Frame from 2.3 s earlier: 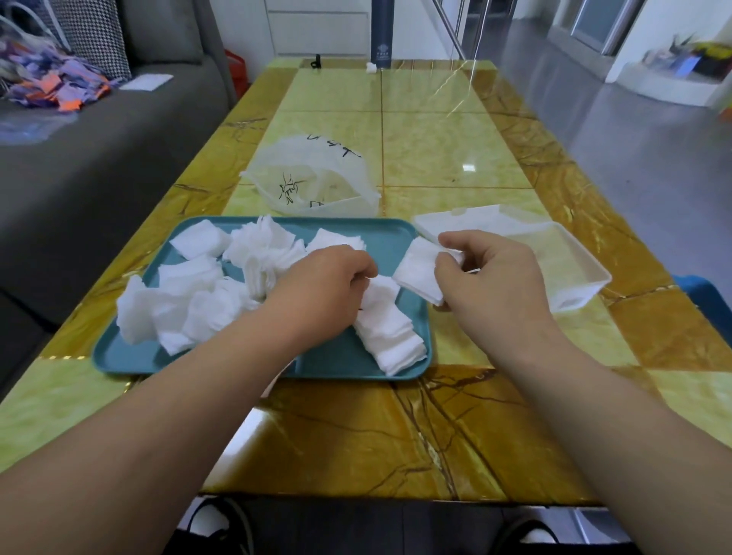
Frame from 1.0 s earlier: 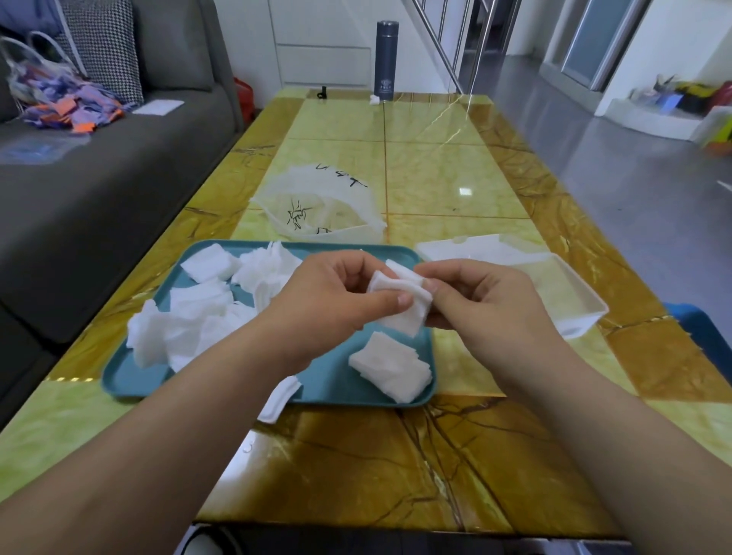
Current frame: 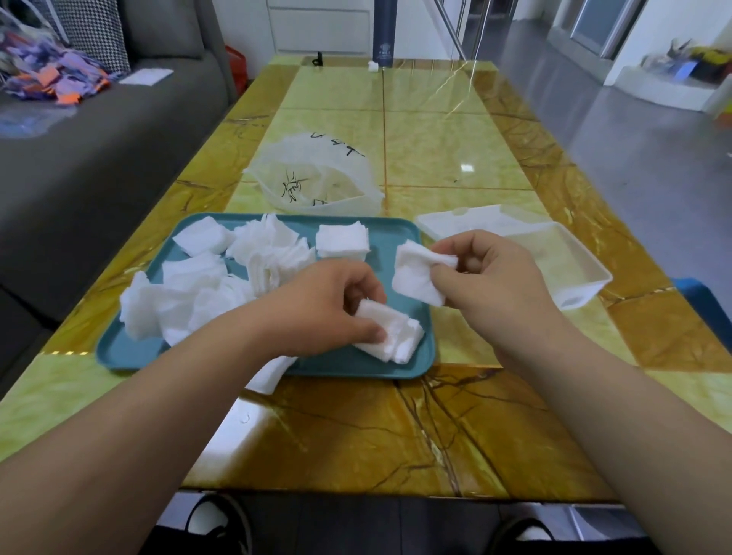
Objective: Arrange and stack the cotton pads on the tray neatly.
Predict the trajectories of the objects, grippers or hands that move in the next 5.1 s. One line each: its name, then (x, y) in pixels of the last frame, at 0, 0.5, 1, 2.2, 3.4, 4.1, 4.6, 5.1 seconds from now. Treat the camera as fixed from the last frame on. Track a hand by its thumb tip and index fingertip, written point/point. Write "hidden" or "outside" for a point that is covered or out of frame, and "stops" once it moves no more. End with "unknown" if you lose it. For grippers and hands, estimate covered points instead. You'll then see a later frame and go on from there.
stack of white cotton pads: (420, 272) (395, 271) (397, 265) (384, 293) (368, 285) (537, 235) (541, 256) (527, 273)
small pile of white cotton pads: (389, 332) (388, 332) (388, 332) (379, 312) hidden hidden hidden hidden
left hand: (384, 333)/(382, 305) (388, 292)/(382, 271) (395, 283)/(379, 268) (373, 308)/(375, 293) (369, 303)/(367, 286) (504, 267)/(492, 237) (496, 311)/(487, 321) (481, 280)/(462, 296)
right hand: (440, 275)/(433, 256) (412, 277)/(402, 254) (411, 286)/(402, 247) (400, 291)/(394, 265) (389, 298)/(380, 266) (537, 255)/(552, 234) (536, 259)/(553, 254) (549, 285)/(553, 283)

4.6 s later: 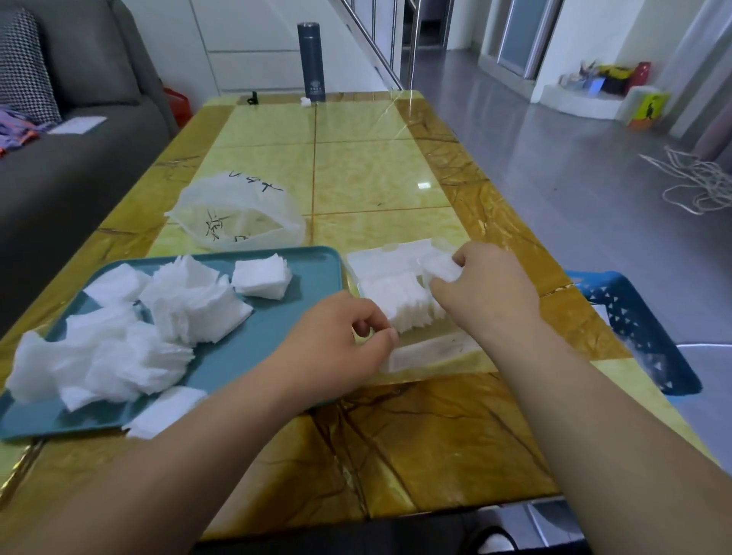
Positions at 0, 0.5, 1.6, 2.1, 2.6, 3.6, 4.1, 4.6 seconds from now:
stack of white cotton pads: (441, 270) (421, 289) hidden hidden hidden hidden hidden hidden
thick stack of white cotton pads: (262, 277) (262, 277) (284, 341) (281, 338) (288, 337) (280, 330) (283, 326) (291, 329)
left hand: (395, 328)/(389, 338) (376, 300)/(363, 317) (277, 353)/(278, 325) (263, 354)/(258, 340) (262, 327)/(264, 354) (253, 326)/(252, 323) (262, 326)/(241, 310) (250, 312)/(258, 325)
right hand: (435, 273)/(453, 266) (442, 298)/(442, 296) (280, 343)/(278, 303) (291, 338)/(288, 324) (287, 348)/(290, 314) (292, 325)/(274, 331) (263, 344)/(268, 335) (296, 322)/(276, 314)

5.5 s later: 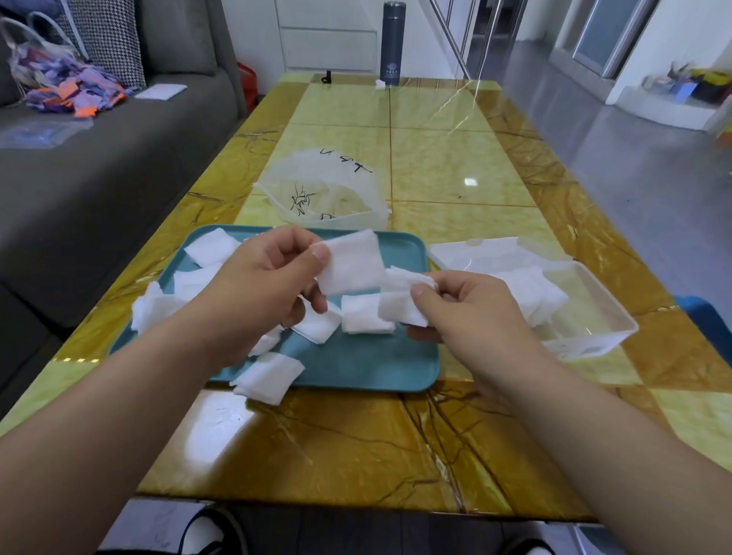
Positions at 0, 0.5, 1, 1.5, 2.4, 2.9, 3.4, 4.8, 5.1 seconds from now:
thick stack of white cotton pads: (404, 298) (384, 307) (411, 288) (422, 280) (417, 288) (552, 258) (573, 276) hidden hidden
thin stack of white cotton pads: (317, 323) (317, 323) (317, 323) (317, 323) (317, 323) (317, 323) (317, 323) (352, 362) (362, 331)
flat white cotton pads: (268, 378) (268, 378) (268, 378) (268, 378) (268, 378) (268, 378) (268, 378) (315, 360) (313, 351)
left hand: (320, 252)/(323, 267) (365, 282)/(366, 293) (378, 320)/(370, 291) (363, 303)/(380, 283) (410, 302)/(411, 281) (533, 260)/(528, 261) (526, 320)/(523, 287) (318, 354)/(321, 328) (322, 363)/(312, 324)
right hand: (416, 287)/(404, 289) (398, 283)/(382, 306) (421, 287)/(418, 282) (428, 279)/(426, 271) (419, 307)/(413, 272) (545, 270)/(545, 255) (581, 286)/(588, 265) (356, 355)/(353, 337) (369, 329)/(370, 318)

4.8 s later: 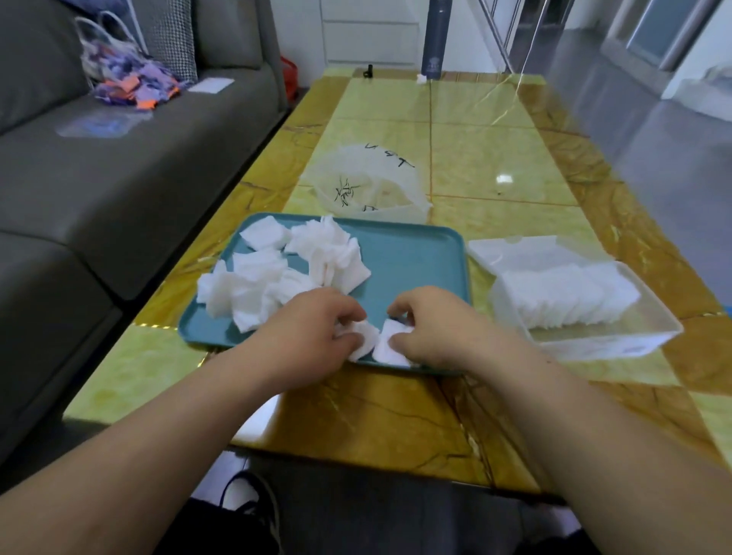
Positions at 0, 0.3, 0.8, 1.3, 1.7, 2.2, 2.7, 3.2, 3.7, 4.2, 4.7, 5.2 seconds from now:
thin stack of white cotton pads: (392, 343) (404, 315) (422, 298) (396, 304) (400, 305) (407, 302) (413, 301) (402, 292) (409, 293) (397, 312) (389, 314) (382, 319)
flat white cotton pads: (360, 339) (358, 331) (380, 300) hidden hidden hidden hidden hidden hidden hidden hidden hidden
left hand: (362, 333)/(364, 311) (365, 342)/(356, 307) (380, 314)/(385, 301) (386, 301)/(381, 296) (392, 313)/(388, 292) (384, 332)/(388, 300) (392, 310)/(392, 306) (384, 296)/(382, 298) (378, 330)/(381, 304) (395, 314)/(384, 304) (384, 319)/(380, 287) (379, 331)/(371, 317)
right hand: (396, 337)/(392, 321) (410, 314)/(411, 304) (416, 294)/(414, 296) (404, 313)/(372, 295) (400, 286)/(381, 296) (420, 281)/(399, 286) (414, 283)/(397, 286) (396, 282)/(379, 284) (412, 283)/(399, 285) (403, 281)/(376, 302) (397, 326)/(374, 313) (404, 317)/(403, 284)

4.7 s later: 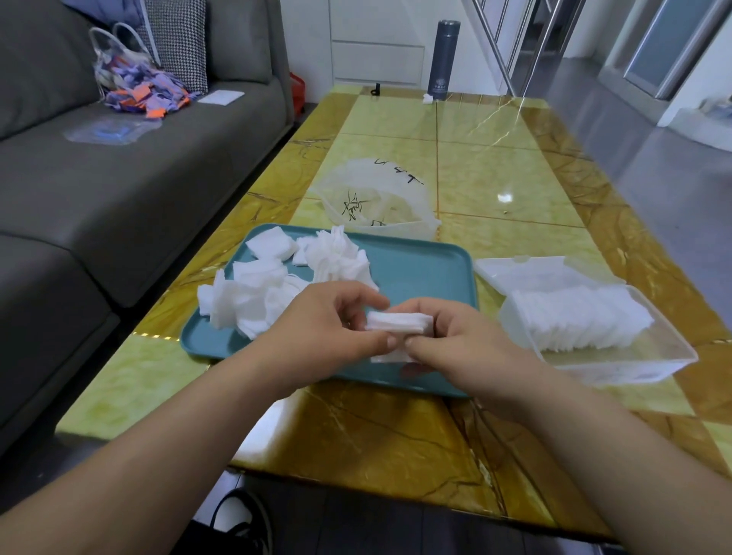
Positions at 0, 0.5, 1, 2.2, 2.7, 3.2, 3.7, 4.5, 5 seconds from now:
thin stack of white cotton pads: (399, 332) (390, 337) (383, 333) (365, 311) (389, 303) (390, 317) (387, 304) (370, 303) (382, 315)
loose heap of white cotton pads: (249, 298) (249, 298) (249, 298) (344, 288) (368, 272) stops
left hand: (394, 337)/(390, 305) (387, 349)/(379, 335) (381, 336)/(368, 342) (306, 290)/(304, 242) (315, 322)/(347, 300) (338, 348)/(331, 334) (310, 287)/(312, 283) (360, 304)/(352, 303) (328, 320)/(303, 296)
right hand: (407, 345)/(384, 331) (413, 335)/(412, 301) (393, 346)/(394, 287) (378, 302)/(385, 309) (385, 307)/(383, 312) (396, 309)/(393, 314) (384, 302)/(395, 298) (382, 288)/(360, 287) (381, 310)/(380, 295)

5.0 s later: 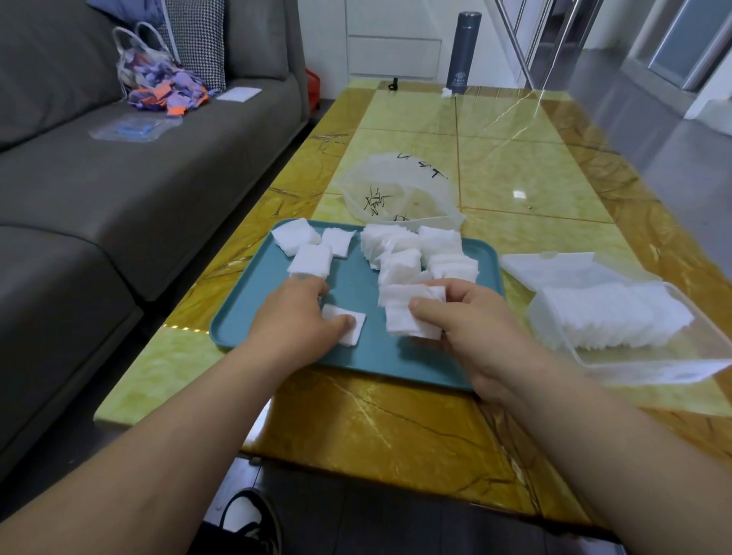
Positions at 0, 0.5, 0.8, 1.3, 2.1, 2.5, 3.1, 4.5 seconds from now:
thin stack of white cotton pads: (411, 310) (419, 300) (419, 311) (469, 312) (466, 305) (457, 302) (464, 291) (430, 331)
left hand: (354, 315)/(328, 291) (406, 315)/(393, 309) (414, 308)/(413, 297) (424, 279)/(425, 277) (423, 299)/(423, 293) (437, 306)/(436, 296) (427, 284)/(411, 274) (426, 343)/(418, 331)
right hand: (409, 306)/(408, 290) (416, 302)/(418, 287) (427, 311)/(412, 293) (468, 312)/(466, 298) (469, 308)/(468, 297) (457, 301)/(448, 287) (479, 293)/(465, 282) (453, 305)/(446, 289)

